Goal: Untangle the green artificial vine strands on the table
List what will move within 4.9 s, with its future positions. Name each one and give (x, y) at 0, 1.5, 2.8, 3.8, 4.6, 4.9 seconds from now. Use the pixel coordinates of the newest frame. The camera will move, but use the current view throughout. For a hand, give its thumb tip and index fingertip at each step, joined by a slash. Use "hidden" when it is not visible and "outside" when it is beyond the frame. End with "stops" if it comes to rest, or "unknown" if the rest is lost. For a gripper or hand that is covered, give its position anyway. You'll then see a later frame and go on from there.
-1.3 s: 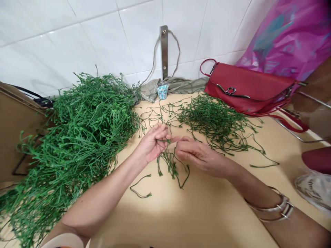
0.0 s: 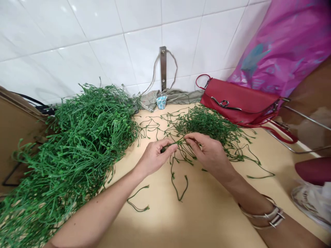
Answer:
small bunch of green vine strands: (179, 147) (174, 141) (173, 143) (175, 149) (175, 149) (174, 146)
left hand: (178, 146)/(176, 153) (168, 138)/(171, 141) (173, 140)/(173, 145) (175, 146)/(164, 155) (172, 139)/(171, 149) (173, 141)/(173, 146)
right hand: (187, 140)/(183, 141) (188, 144)/(181, 139) (178, 143)/(177, 146) (186, 143)/(180, 146) (202, 129)/(195, 128) (181, 144)/(177, 148)

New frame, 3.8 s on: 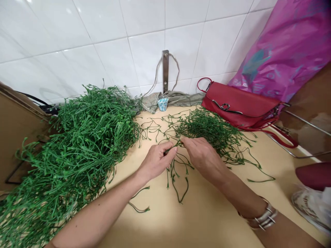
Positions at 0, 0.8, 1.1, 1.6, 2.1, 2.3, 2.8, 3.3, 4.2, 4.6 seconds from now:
small bunch of green vine strands: (176, 152) (176, 151) (175, 148) (169, 154) (167, 153) (169, 156) (177, 153) (181, 158) (182, 162) (179, 164)
left hand: (176, 148)/(165, 157) (173, 141)/(172, 150) (175, 143)/(174, 148) (175, 140)/(176, 152) (170, 134)/(172, 137) (172, 137)/(174, 140) (175, 140)/(175, 145) (174, 139)/(177, 147) (175, 139)/(174, 151) (175, 137)/(169, 151)
right hand: (187, 145)/(181, 148) (203, 132)/(197, 131) (182, 146)/(178, 150) (188, 140)/(186, 146) (177, 153)/(172, 160) (177, 157)/(174, 165) (179, 143)/(177, 142) (181, 146)/(178, 147) (180, 150)/(178, 153) (179, 150)/(175, 152)

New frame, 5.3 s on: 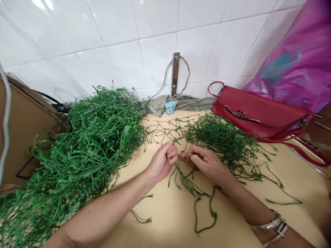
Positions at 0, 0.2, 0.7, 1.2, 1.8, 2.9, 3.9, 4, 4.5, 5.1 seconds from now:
small bunch of green vine strands: (181, 169) (180, 169) (180, 170) (184, 165) (162, 169) (184, 156) stops
left hand: (175, 139)/(169, 153) (170, 136)/(169, 149) (173, 138)/(176, 150) (173, 138)/(176, 149) (176, 139)/(169, 150) (186, 154)/(186, 148) (184, 154)/(186, 152) (184, 154)/(187, 154) (187, 154)/(185, 159) (189, 153)/(184, 155)
right hand: (190, 157)/(191, 162) (192, 152)/(192, 157) (176, 158)/(175, 160) (184, 154)/(182, 158) (186, 171)/(181, 178) (186, 152)/(188, 151) (189, 154)/(188, 157) (191, 155)/(188, 156) (210, 142)/(204, 142) (189, 151)/(188, 153)

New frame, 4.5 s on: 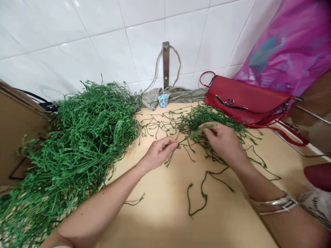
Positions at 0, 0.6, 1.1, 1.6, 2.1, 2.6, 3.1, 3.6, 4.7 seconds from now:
small bunch of green vine strands: (178, 146) (179, 145) (178, 155) (178, 144) (181, 145) (178, 143) (180, 137) (170, 144) (164, 137)
left hand: (179, 143)/(178, 149) (181, 142)/(177, 145) (188, 150)/(185, 157) (177, 140)/(176, 138) (181, 142)/(177, 140) (181, 140)/(177, 145) (180, 141)/(173, 150) (172, 133)/(169, 144) (164, 130)/(166, 133)
right hand: (202, 131)/(196, 132) (182, 140)/(181, 142) (194, 135)/(192, 138) (192, 135)/(187, 137) (182, 141)/(181, 143) (182, 144)/(182, 149) (183, 142)/(183, 145) (189, 134)/(186, 133) (209, 125)/(206, 121)

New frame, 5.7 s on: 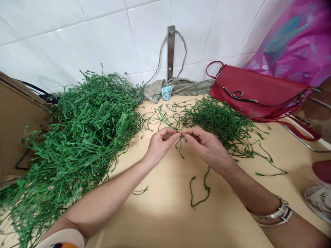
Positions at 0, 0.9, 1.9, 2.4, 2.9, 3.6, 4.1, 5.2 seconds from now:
small bunch of green vine strands: (178, 135) (170, 128) (169, 131) (154, 121) hidden hidden hidden hidden
left hand: (183, 135)/(177, 136) (179, 130)/(173, 134) (175, 128)/(176, 132) (148, 106)/(151, 98) (182, 99)/(181, 92) (139, 110)/(138, 113) (145, 111)/(145, 113) (147, 112)/(148, 113)
right hand: (182, 136)/(181, 139) (192, 134)/(192, 136) (177, 144)/(180, 151) (177, 146)/(173, 147) (173, 152)/(172, 154) (182, 138)/(178, 133) stops

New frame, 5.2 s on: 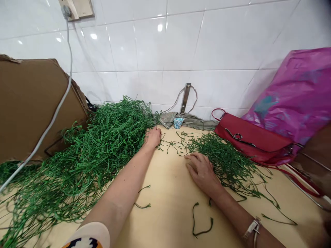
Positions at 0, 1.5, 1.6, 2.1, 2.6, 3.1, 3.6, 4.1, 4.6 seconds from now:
second small bunch of green vine strands: hidden hidden hidden hidden hidden (128, 181) (173, 152) (171, 165) (184, 155)
left hand: (160, 133)/(159, 135) (161, 133)/(161, 134) (161, 133)/(161, 134) (164, 134)/(165, 135) (204, 157)/(205, 158) (138, 173)/(142, 160) (163, 144)/(167, 146) (168, 149)/(172, 148) (181, 155)/(180, 144)
right hand: (188, 163)/(183, 159) (189, 165)/(183, 159) (190, 165)/(183, 159) (189, 165)/(183, 159) (189, 164)/(186, 165) (188, 164)/(183, 159) (187, 164)/(183, 160) (171, 182)/(169, 160) (201, 156)/(196, 154)

